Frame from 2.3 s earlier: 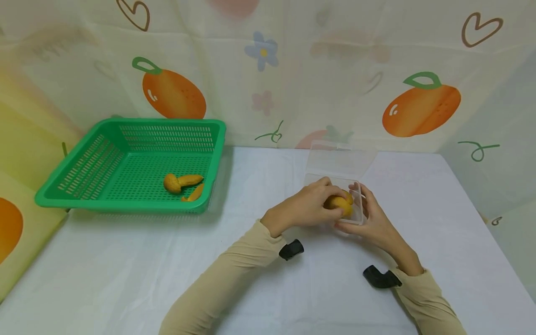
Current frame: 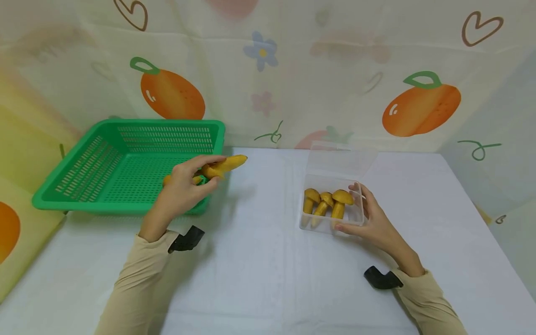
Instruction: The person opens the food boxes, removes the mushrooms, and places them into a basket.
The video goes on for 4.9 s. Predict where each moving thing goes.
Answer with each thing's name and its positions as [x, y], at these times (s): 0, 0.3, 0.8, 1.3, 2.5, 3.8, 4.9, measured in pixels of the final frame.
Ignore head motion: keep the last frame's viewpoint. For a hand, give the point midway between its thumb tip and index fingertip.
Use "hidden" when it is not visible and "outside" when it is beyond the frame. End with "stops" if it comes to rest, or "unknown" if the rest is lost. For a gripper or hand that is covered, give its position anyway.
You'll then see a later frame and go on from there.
yellow-brown mushroom: [223, 167] [213, 164] [181, 164] [160, 168] [159, 184] stops
left hand: [218, 169] [206, 167] [176, 166] [157, 171] [154, 176] [207, 173] [281, 183]

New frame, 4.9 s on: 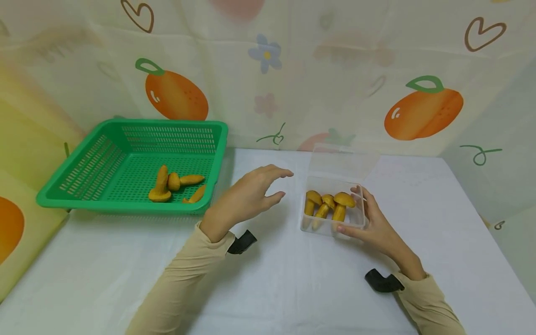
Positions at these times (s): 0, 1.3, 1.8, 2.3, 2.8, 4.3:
yellow-brown mushroom: [342, 207] [342, 207] [342, 207] [342, 206] [334, 204] [306, 204]
left hand: [283, 185] [338, 200] [342, 204] [341, 209] [335, 207] [299, 205]

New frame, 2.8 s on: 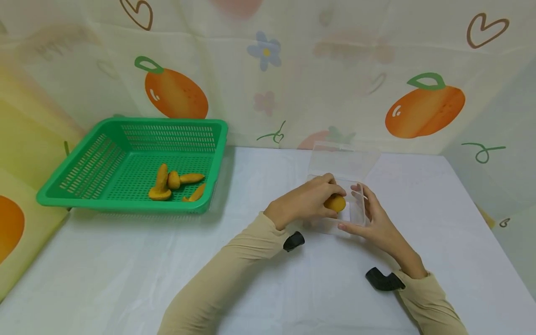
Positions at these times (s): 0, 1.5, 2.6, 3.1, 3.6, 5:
yellow-brown mushroom: [334, 203] [306, 202] [233, 169] [205, 164] [192, 165] [188, 181]
left hand: [335, 206] [300, 204] [231, 173] [204, 166] [191, 168] [189, 171]

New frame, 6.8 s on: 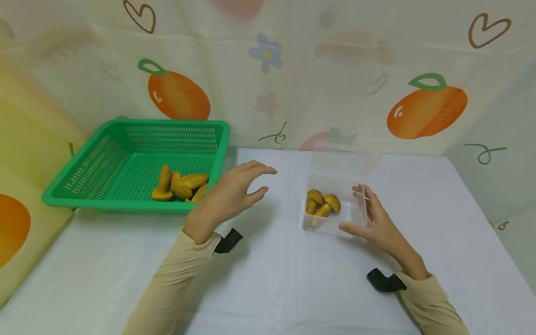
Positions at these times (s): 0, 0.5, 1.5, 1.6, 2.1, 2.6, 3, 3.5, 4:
yellow-brown mushroom: [326, 207] [326, 207] [326, 207] [326, 207] [330, 206] [333, 206] [334, 205] [334, 204] [328, 197]
left hand: [266, 181] [299, 190] [329, 198] [331, 199] [333, 200] [331, 204] [332, 204] [331, 205] [325, 198]

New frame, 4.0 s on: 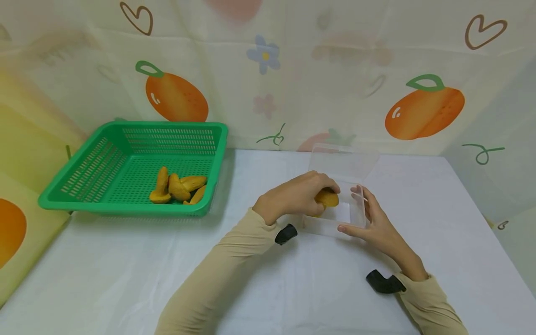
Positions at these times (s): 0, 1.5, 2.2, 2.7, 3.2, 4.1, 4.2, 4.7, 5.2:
yellow-brown mushroom: [327, 198] [309, 203] [293, 193] [260, 180] [233, 173] [193, 170] [188, 169] [164, 169] [152, 169]
left hand: [323, 199] [303, 207] [284, 195] [252, 183] [228, 178] [189, 176] [185, 174] [160, 173] [149, 172]

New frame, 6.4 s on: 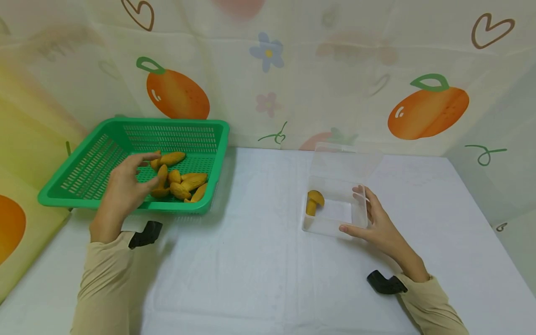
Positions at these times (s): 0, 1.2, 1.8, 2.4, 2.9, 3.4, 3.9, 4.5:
left hand: [156, 167] [222, 179] [253, 183] [283, 189] [303, 194] [313, 196] [314, 198] [312, 201]

